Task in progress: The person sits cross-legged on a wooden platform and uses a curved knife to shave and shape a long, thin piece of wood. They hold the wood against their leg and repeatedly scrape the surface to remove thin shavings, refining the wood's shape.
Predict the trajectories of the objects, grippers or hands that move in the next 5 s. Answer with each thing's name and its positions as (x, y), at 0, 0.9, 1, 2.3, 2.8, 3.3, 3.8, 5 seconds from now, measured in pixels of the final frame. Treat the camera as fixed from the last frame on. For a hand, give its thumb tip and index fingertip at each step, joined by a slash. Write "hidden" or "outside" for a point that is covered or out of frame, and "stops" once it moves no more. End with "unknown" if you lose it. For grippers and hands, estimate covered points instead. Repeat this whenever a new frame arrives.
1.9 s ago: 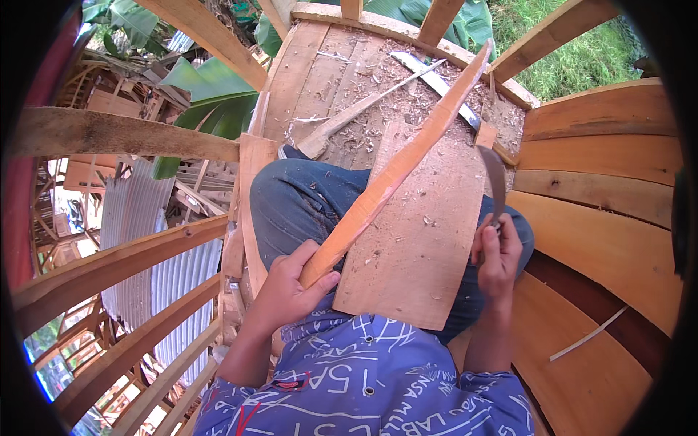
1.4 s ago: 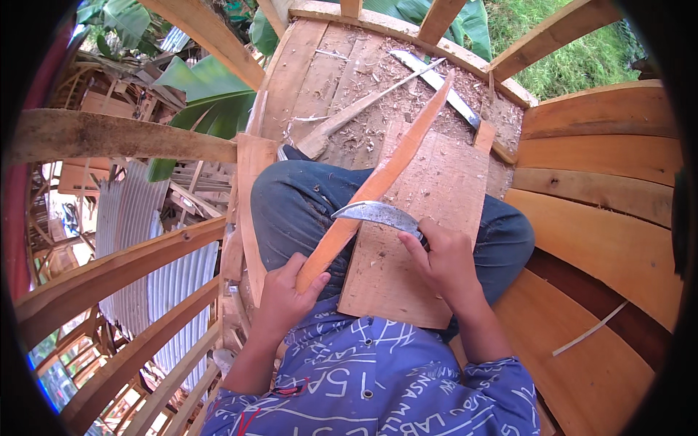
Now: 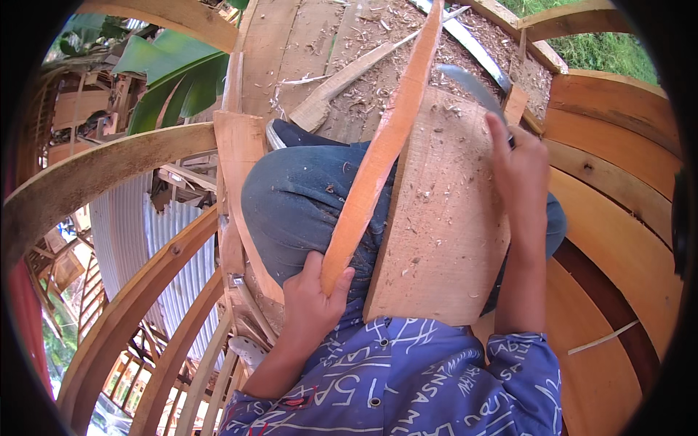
curved knife: (487, 100) (529, 65) (528, 67) (397, 134) (426, 105) (514, 50) (464, 41) (531, 44)
thin pointed wooden stick: (385, 147) (371, 139) (372, 137) (362, 139) (367, 129) (375, 132) stops
left hand: (350, 270)/(329, 271) (349, 264)/(330, 261) (349, 261)/(331, 259) (346, 255)/(329, 262) (345, 261)/(327, 261) (345, 265)/(327, 264) (340, 262)/(323, 265) (332, 263)/(322, 271)
right hand: (486, 117)/(504, 147) (523, 83)/(535, 126) (520, 88)/(535, 130) (410, 129)/(453, 142) (442, 120)/(476, 139) (509, 64)/(524, 107) (466, 51)/(499, 85) (532, 55)/(540, 97)

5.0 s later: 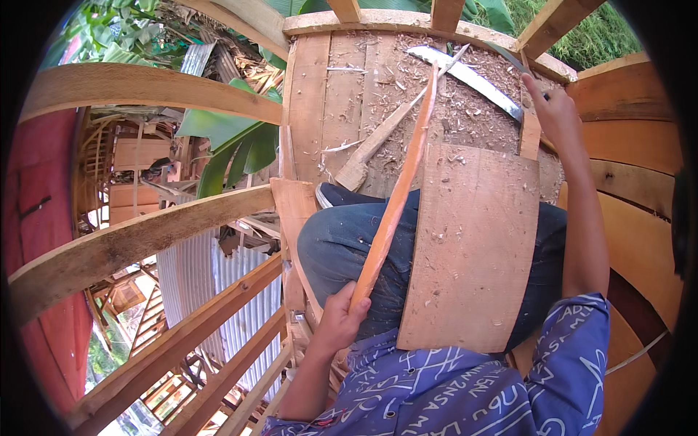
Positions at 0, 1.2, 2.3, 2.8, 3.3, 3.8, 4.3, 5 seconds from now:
curved knife: (520, 68) (487, 70) (510, 59) (544, 106) (546, 94) (534, 97) (534, 98) hidden
thin pointed wooden stick: (402, 191) (421, 207) (417, 190) (396, 224) (278, 314) (315, 380) (334, 372) (334, 372)
left hand: (370, 298)/(364, 305) (364, 298)/(364, 303) (367, 298)/(367, 301) (372, 293)/(369, 298) (329, 331)/(314, 328) (350, 377)/(337, 378) (349, 358)/(332, 358) (335, 300)/(315, 293)
right hand: (521, 80)/(544, 118) (492, 83)/(519, 115) (511, 75)/(530, 116) (549, 123)/(552, 153) (547, 115)/(546, 140) (531, 118)/(539, 132) (531, 126)/(539, 132) unknown

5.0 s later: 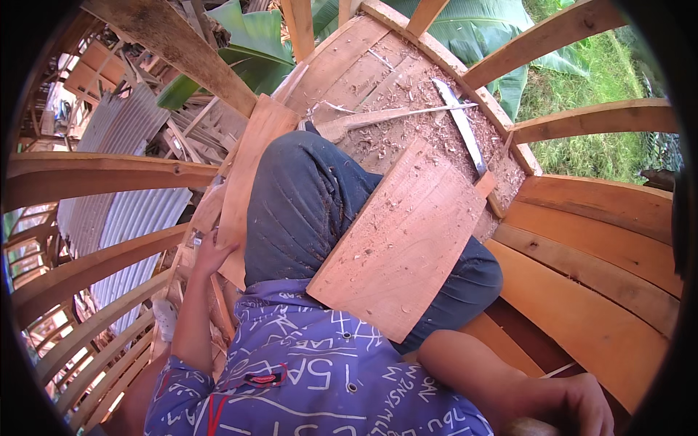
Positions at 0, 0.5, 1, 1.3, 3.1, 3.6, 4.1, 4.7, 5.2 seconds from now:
curved knife: hidden hidden hidden hidden hidden (561, 311) (397, 265) (400, 257) (470, 214)
wide tapered wooden plank: (244, 185) (241, 186) (233, 186) (234, 175) (421, 239) (432, 232) (436, 215) (438, 207) (433, 215)
left hand: (236, 245)/(218, 230) (233, 242)/(223, 233) (220, 229)/(214, 228) (211, 224)/(204, 224) (316, 302)/(292, 297) (312, 315)/(327, 278) (312, 315)/(325, 277) (311, 315)/(323, 277) (308, 317)/(319, 281)

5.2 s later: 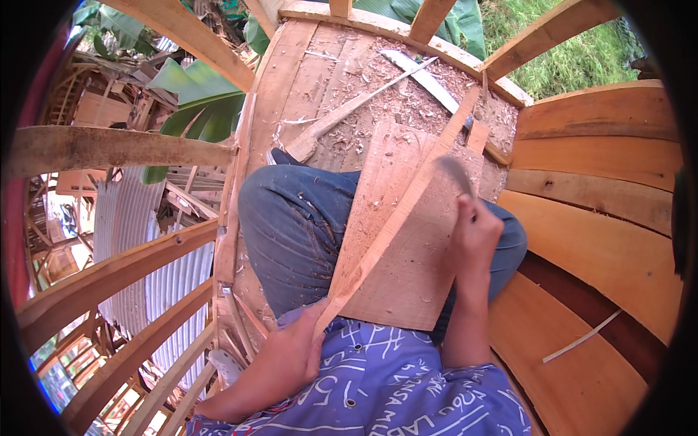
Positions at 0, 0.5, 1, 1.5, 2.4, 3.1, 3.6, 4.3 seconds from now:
curved knife: (462, 183) (403, 233) (437, 187) (530, 140) (444, 165) (467, 175) (462, 151) (543, 116)
wide tapered wooden plank: (404, 213) (403, 203) (400, 205) (407, 210) (391, 204) (399, 213) (389, 205) (414, 219)
left hand: (324, 337)/(324, 303) (322, 336)/(317, 304) (319, 337)/(316, 304) (322, 337)/(317, 306) (314, 333)/(307, 304) (317, 336)/(307, 310) (317, 335)/(306, 308) (314, 341)/(309, 315)
right hand: (457, 199)/(469, 219) (401, 246)/(432, 254) (427, 201)/(455, 214) (520, 151)/(514, 177) (442, 173)/(470, 188) (471, 177)/(479, 196) (461, 159)/(482, 180) (540, 119)/(533, 154)

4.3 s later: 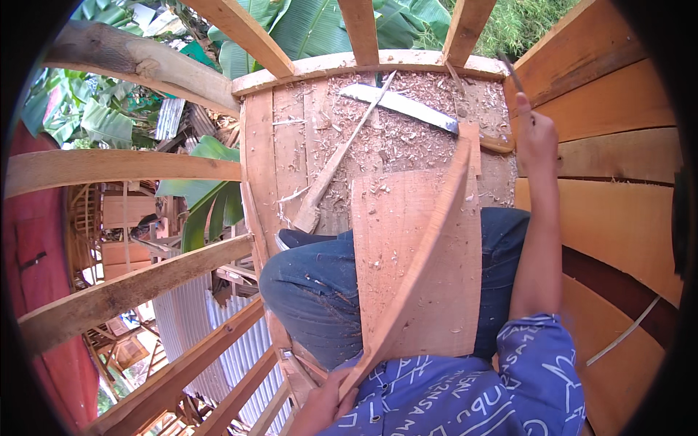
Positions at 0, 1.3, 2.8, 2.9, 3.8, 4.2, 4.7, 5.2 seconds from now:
curved knife: (517, 85) (495, 175) (455, 314) (455, 313) (469, 296) (473, 287) (477, 274) (457, 296)
wide tapered wooden plank: (423, 256) (423, 269) (403, 295) (403, 294) (401, 298) (398, 298) (397, 298) (399, 280)
left hand: (355, 392)/(347, 371) (369, 399)/(362, 362) (369, 390)/(383, 355) (369, 390)/(383, 355) (378, 387)/(386, 355) (379, 388)/(385, 355) (378, 387)/(384, 354) (358, 389)/(371, 352)
right hand: (514, 93)/(524, 133) (488, 191)/(474, 214) (452, 329)/(489, 331) (453, 329)/(489, 332) (462, 311)/(506, 312) (466, 302)/(513, 304) (469, 291)/(516, 292) (479, 347)/(482, 322)

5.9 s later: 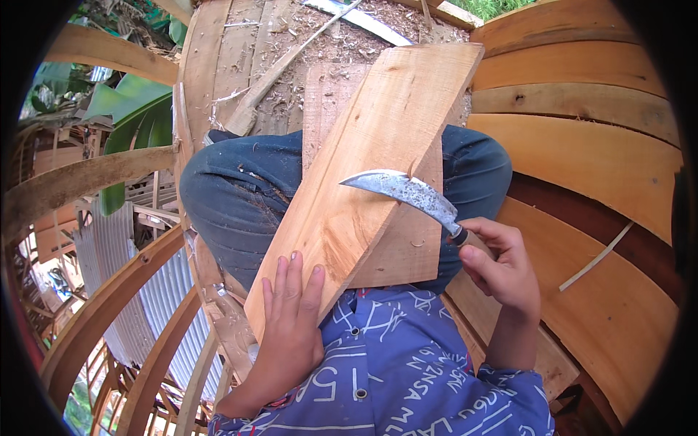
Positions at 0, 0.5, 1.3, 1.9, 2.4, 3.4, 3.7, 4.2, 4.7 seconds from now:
curved knife: (423, 197) (507, 149) (408, 231) (581, 142) (580, 140) (463, 153) (442, 189) (450, 166) (454, 147)
right hand: (461, 250)/(450, 235) (504, 213)/(512, 192) (463, 265)/(461, 240) (551, 186)/(549, 182) (569, 183)/(556, 173) (473, 199)/(473, 184) (460, 215)/(481, 208) (467, 189)/(486, 192) (475, 167)/(494, 173)

